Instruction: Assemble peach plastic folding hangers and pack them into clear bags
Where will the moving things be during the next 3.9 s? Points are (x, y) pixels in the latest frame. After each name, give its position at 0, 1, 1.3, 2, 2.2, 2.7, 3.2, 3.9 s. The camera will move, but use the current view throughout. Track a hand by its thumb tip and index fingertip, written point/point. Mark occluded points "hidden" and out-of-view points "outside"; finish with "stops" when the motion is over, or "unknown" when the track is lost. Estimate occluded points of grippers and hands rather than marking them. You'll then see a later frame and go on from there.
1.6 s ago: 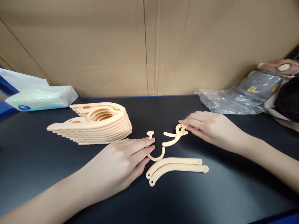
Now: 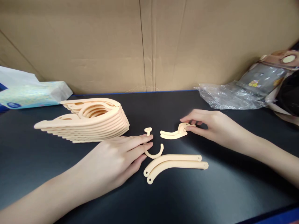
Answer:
peach plastic hanger hook: (148, 154) (151, 152) (150, 151) (160, 159) (163, 161) (165, 163) (160, 147) (172, 134)
small peach hanger end clip: (179, 133) (179, 133) (172, 135) stops
left hand: (143, 156)/(153, 147) (144, 153)/(153, 149) (141, 151)/(150, 148) (159, 189)/(163, 183) (162, 189)/(165, 185) (159, 201)/(168, 193) (159, 176)/(151, 176) (148, 157)/(160, 150)
right hand: (186, 127)/(181, 124) (189, 121)/(183, 118) (188, 123)/(183, 121) (179, 153)/(159, 143) (180, 153)/(163, 147) (177, 157)/(173, 155) (176, 155)/(171, 147) (180, 164)/(190, 161)

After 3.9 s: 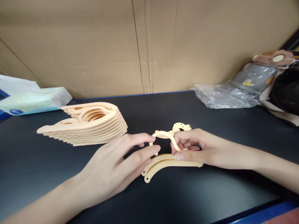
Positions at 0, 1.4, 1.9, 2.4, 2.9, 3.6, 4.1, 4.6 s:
peach plastic hanger hook: (166, 134) (178, 122) (176, 123) (175, 125) (177, 125) (183, 123) (181, 122) (178, 124)
peach curved hanger arm: (171, 163) (185, 170) (152, 183) (138, 168) (139, 160) (149, 156) (152, 154) (153, 155)
left hand: (144, 157)/(155, 150) (154, 173)/(155, 172) (147, 147)/(153, 151) (148, 149)/(158, 163) (142, 162)/(159, 149) (150, 161)/(157, 151) (148, 161)/(161, 152) (149, 158)/(162, 148)
right hand: (174, 162)/(184, 160) (176, 134)/(172, 133) (173, 136)/(168, 132) (172, 140)/(168, 134) (172, 142)/(178, 141) (171, 143)/(184, 135) (172, 138)/(168, 125) (170, 140)/(176, 132)

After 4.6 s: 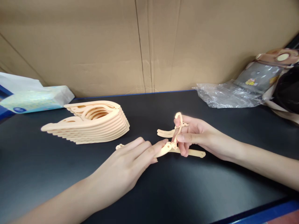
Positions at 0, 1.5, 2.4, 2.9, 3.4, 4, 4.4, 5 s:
peach plastic hanger hook: (181, 123) (184, 121) (187, 123) (187, 125) (186, 129) (159, 119) (151, 119) (158, 123)
peach curved hanger arm: (156, 154) (157, 152) (159, 153) (159, 153) (156, 158) (148, 151) (135, 163) (141, 161)
peach curved hanger arm: (179, 151) (179, 151) (179, 151) (179, 151) (178, 150) (176, 149) (173, 148) (177, 151)
left hand: (152, 156)/(165, 146) (146, 156)/(163, 144) (153, 157)/(164, 143) (151, 155)/(163, 142) (158, 158)/(164, 150) (153, 152)/(156, 150) (156, 138)/(152, 150) (158, 135)/(165, 136)
right hand: (174, 138)/(179, 131) (173, 143)/(185, 132) (175, 139)/(174, 123) (173, 140)/(173, 127) (172, 151)/(176, 136) (173, 154)/(170, 148) (174, 149)/(173, 152) (176, 158)/(179, 157)

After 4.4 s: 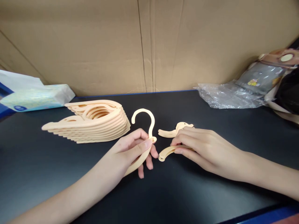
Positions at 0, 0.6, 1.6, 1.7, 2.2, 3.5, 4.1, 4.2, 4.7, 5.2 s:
peach plastic hanger hook: (152, 119) (159, 123) (164, 131) (165, 132) (166, 131) (169, 135) stops
peach curved hanger arm: (136, 163) (142, 161) (137, 179) (137, 179) (139, 177) (147, 176) (147, 176) (147, 176) (154, 162) (154, 162)
peach curved hanger arm: (174, 149) (179, 152) (173, 155) (173, 157) (174, 161) (176, 162) (177, 163) (177, 163) (180, 151) (178, 138)
left hand: (158, 139)/(153, 151) (159, 135)/(166, 136) (166, 151)/(168, 157) (167, 154)/(168, 158) (166, 151)/(171, 152) (169, 154)/(169, 175) (170, 154)/(163, 178) (170, 154)/(162, 178) (172, 164)/(163, 178) (170, 164)/(167, 173)
right hand: (176, 149)/(174, 153) (177, 159)/(180, 157) (177, 156)/(183, 157) (176, 158)/(182, 157) (176, 166)/(175, 160) (176, 168)/(185, 167) (176, 170)/(186, 166) (176, 169)/(185, 164) (175, 158)/(179, 152) (178, 155)/(173, 148)

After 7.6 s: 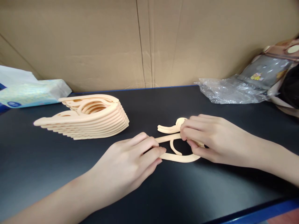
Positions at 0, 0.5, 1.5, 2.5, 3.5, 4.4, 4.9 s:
peach plastic hanger hook: (172, 145) (176, 144) (182, 143) hidden (172, 139) (184, 123) (179, 127)
peach curved hanger arm: (180, 159) (183, 156) (190, 156) (208, 149) (171, 169) (171, 149) (173, 149)
peach curved hanger arm: (174, 136) (177, 135) (183, 134) (174, 138) (174, 131) (190, 112) (186, 121)
small peach hanger end clip: (177, 128) (177, 128) (177, 125) (176, 163) (162, 147) (155, 148) (154, 151)
left hand: (159, 157)/(163, 155) (160, 159)/(166, 157) (164, 170)/(175, 157) (171, 167)/(171, 155) (159, 153)/(163, 151) (154, 150)/(150, 160) (151, 154)/(148, 164)
right hand: (191, 138)/(188, 144) (194, 135)/(187, 138) (192, 122)/(192, 123) (179, 158)/(183, 161) (184, 169)/(178, 162) (183, 148)/(175, 148) (178, 153)/(174, 149)

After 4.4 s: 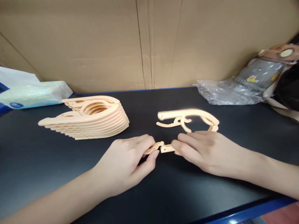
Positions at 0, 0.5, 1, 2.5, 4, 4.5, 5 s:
peach plastic hanger hook: (183, 123) (178, 127) (179, 126) (175, 131) (174, 133) (173, 131) (175, 133)
peach curved hanger arm: (170, 148) (172, 149) (170, 153) (169, 158) (168, 162) (172, 162) (185, 164)
peach curved hanger arm: (188, 113) (184, 122) (184, 117) (180, 122) (179, 125) stops
small peach hanger end clip: (154, 147) (154, 151) (155, 153) (161, 157) hidden (106, 163) (107, 165)
left hand: (154, 149)/(150, 159) (151, 153)/(148, 162) (156, 157)/(151, 163) (161, 160)/(148, 165) (167, 166)/(153, 169) (162, 167)/(154, 174) (165, 172)/(154, 175)
right hand: (181, 148)/(173, 147) (176, 152)/(172, 148) (174, 154)/(170, 150) (174, 160)/(168, 156) (173, 164)/(172, 161) (177, 179)/(172, 159) (184, 132)/(180, 133)

